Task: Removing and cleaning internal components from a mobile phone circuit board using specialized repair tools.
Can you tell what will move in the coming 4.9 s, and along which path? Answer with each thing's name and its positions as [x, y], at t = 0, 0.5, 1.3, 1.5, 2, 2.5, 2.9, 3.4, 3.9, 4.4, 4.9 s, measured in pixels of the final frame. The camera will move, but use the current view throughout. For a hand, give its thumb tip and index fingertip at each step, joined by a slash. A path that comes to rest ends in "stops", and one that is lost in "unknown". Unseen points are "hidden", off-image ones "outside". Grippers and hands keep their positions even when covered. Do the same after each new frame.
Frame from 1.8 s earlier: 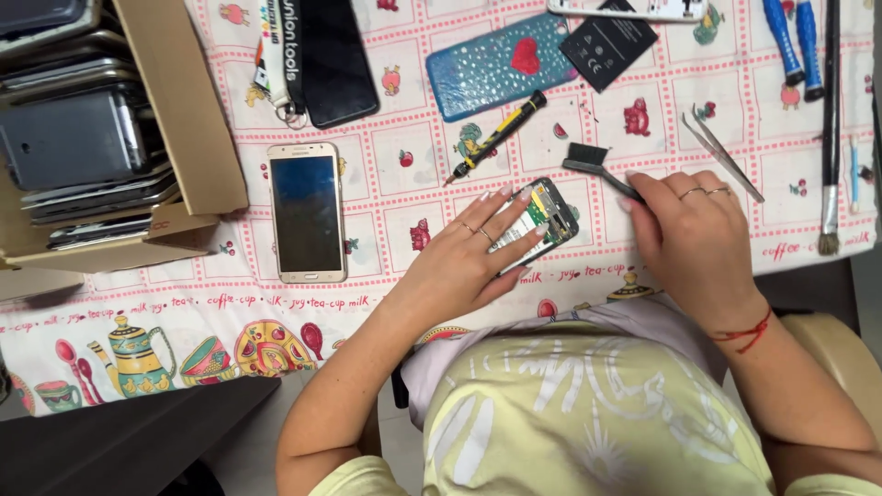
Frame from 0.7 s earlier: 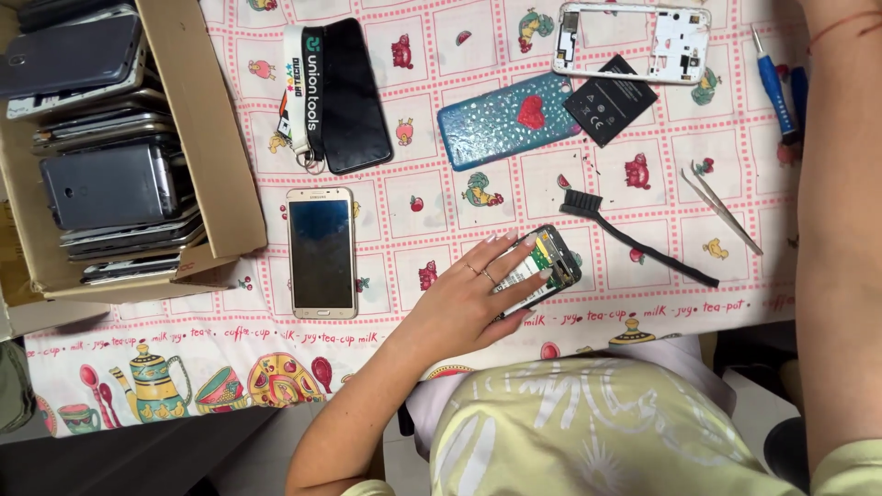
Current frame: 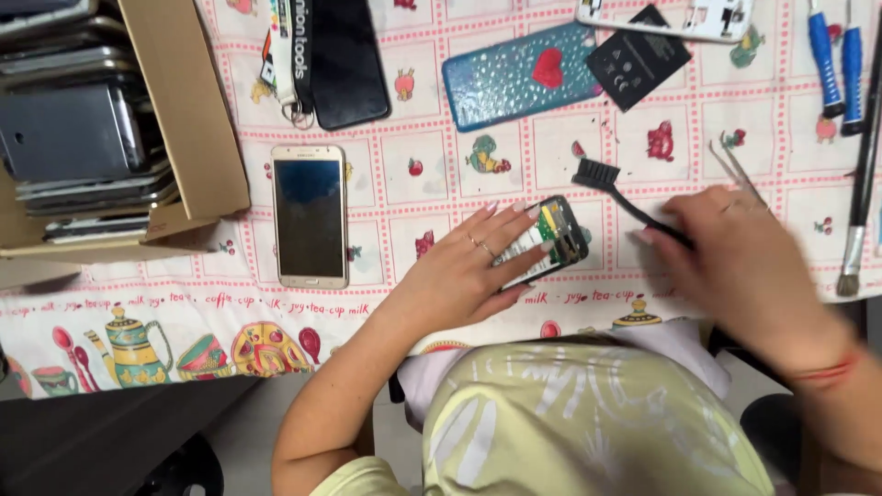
black cleaning brush: [650, 223] [637, 216] [575, 244] [563, 206] [579, 246] [591, 268] [571, 213] [597, 272] [583, 269] [557, 225] [550, 248]
left hand: [525, 284]/[544, 249] [526, 290]/[544, 253] [516, 287]/[542, 259] [516, 286]/[542, 258] [518, 283]/[544, 254] [518, 284]/[543, 255] [516, 284]/[543, 257] [518, 283]/[543, 255] [509, 288]/[551, 276] stops
right hand: [655, 231]/[669, 206] [652, 224]/[661, 220] [623, 303]/[591, 252] [614, 258]/[579, 217] [624, 302]/[594, 252] [639, 326]/[607, 268] [614, 257]/[585, 221] [646, 325]/[613, 272] [639, 318]/[603, 268] [623, 267]/[577, 232] [609, 274]/[571, 246]

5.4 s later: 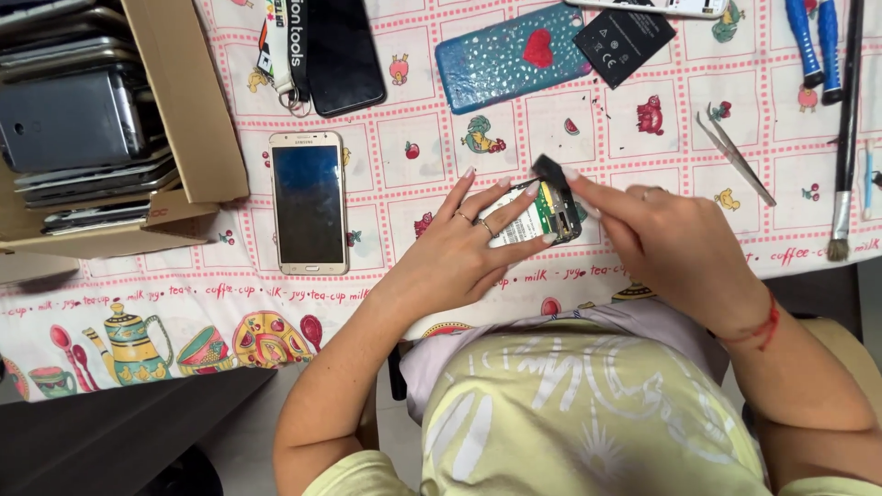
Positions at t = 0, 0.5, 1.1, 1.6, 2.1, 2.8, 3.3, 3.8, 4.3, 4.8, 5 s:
black cleaning brush: [561, 182] [564, 233] [582, 238] [623, 230] [590, 224] [593, 191] [566, 190] [576, 184] [604, 240] [586, 242] [597, 222]
left hand: [512, 261]/[549, 242] [509, 258]/[530, 196] [509, 259]/[537, 207] [511, 259]/[538, 210] [511, 259]/[539, 207] [511, 260]/[538, 206] [510, 262]/[537, 220] stops
right hand: [610, 213]/[575, 182] [620, 269]/[577, 235] [644, 273]/[602, 237] [667, 270]/[637, 232] [635, 265]/[607, 227] [643, 240]/[611, 199] [626, 215]/[590, 184] [634, 222]/[596, 181] [658, 278]/[617, 236] [638, 277]/[600, 237] [654, 258]/[611, 221]

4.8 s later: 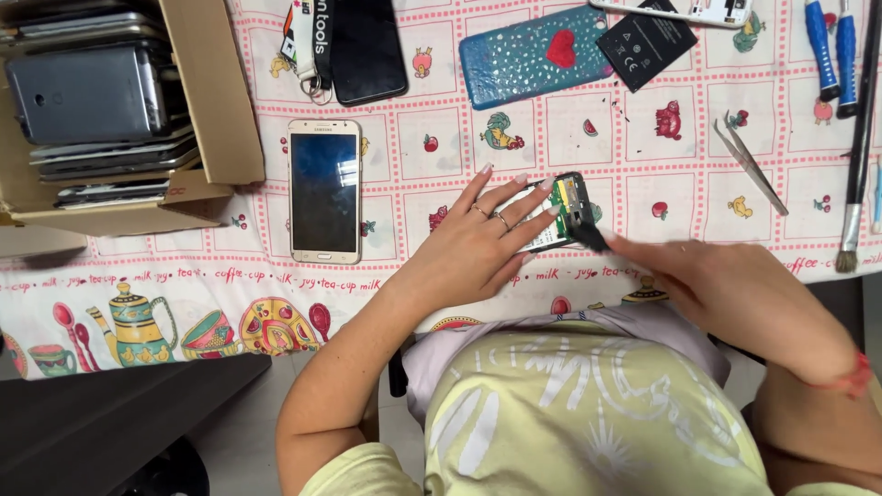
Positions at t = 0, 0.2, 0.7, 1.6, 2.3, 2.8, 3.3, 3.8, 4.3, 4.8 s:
black cleaning brush: [598, 242] [610, 223] [596, 202] [652, 209] [653, 208] [652, 212] [651, 211] [651, 210] [636, 235] [597, 219]
left hand: [523, 258]/[552, 216] [523, 257]/[551, 217] [524, 258]/[552, 216] [556, 271]/[579, 228] [556, 273]/[583, 226] [529, 250]/[583, 225] [524, 250]/[583, 225] [541, 250]/[583, 226] [556, 248]/[573, 193] [552, 247]/[565, 188]
right hand: [649, 279]/[612, 238] [666, 260]/[624, 223] [656, 254]/[613, 207] [679, 225]/[642, 194] [681, 224]/[644, 194] [678, 226]/[642, 195] [680, 226]/[643, 195] [679, 225]/[643, 193] [672, 274]/[644, 227] [636, 264]/[610, 226]

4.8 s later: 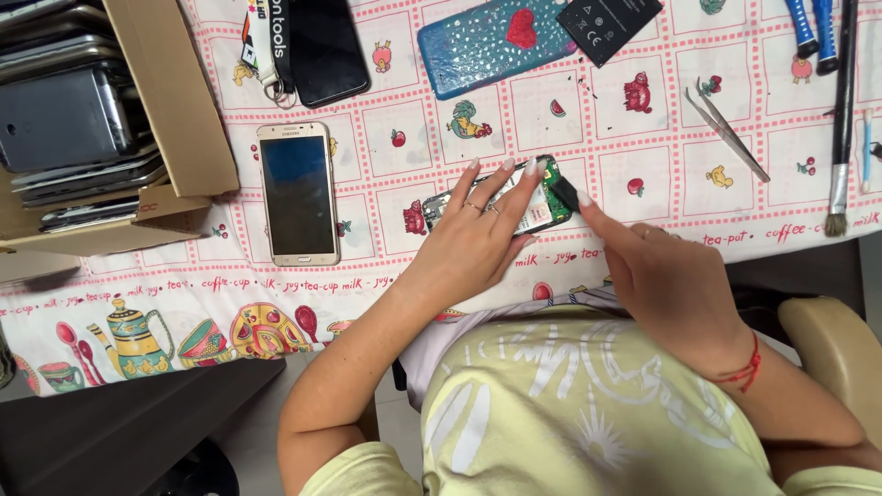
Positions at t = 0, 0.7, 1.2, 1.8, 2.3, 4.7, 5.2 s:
black cleaning brush: [573, 201] [573, 226] [548, 162] [551, 160] [590, 244] [642, 176] [642, 176]
left hand: [530, 234]/[533, 173] [533, 235]/[531, 165] [535, 236]/[519, 157] [533, 234]/[522, 163] [534, 235]/[524, 170] [543, 223]/[529, 182] [539, 225]/[523, 186]
right hand: [616, 244]/[586, 207] [622, 263]/[589, 224] [595, 200]/[560, 164] [592, 196]/[565, 162] [638, 279]/[607, 235] outside [613, 28]/[640, 22]

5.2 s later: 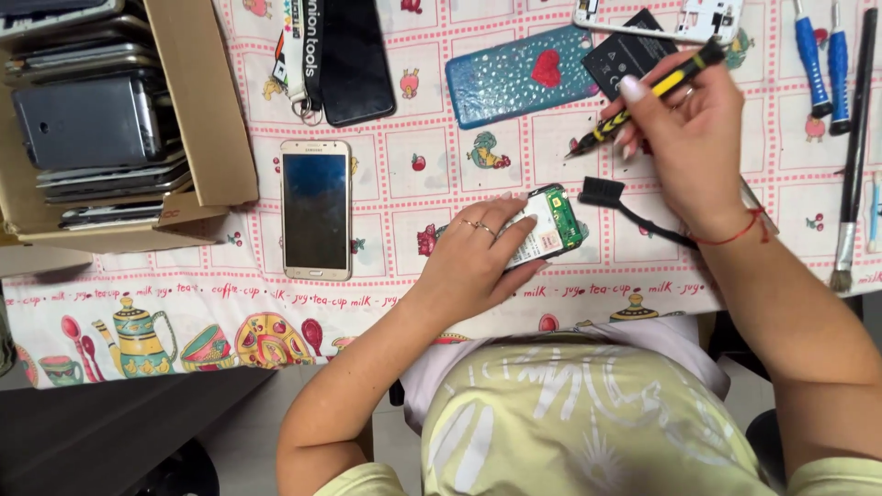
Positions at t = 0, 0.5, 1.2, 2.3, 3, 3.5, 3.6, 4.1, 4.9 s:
yellow and black screwdriver: [645, 101] [637, 104] [633, 107] [627, 175] [626, 183] stops
opened phone with green circuit board: [511, 230] [513, 228] [512, 230] [492, 239] stops
left hand: [544, 261]/[532, 222] [544, 260]/[531, 222] [544, 262]/[530, 222] [522, 271]/[548, 244] stops
right hand: [629, 83]/[655, 79] [617, 93]/[639, 88] [616, 94]/[636, 91] [613, 163]/[632, 164] [605, 176]/[628, 172] stops

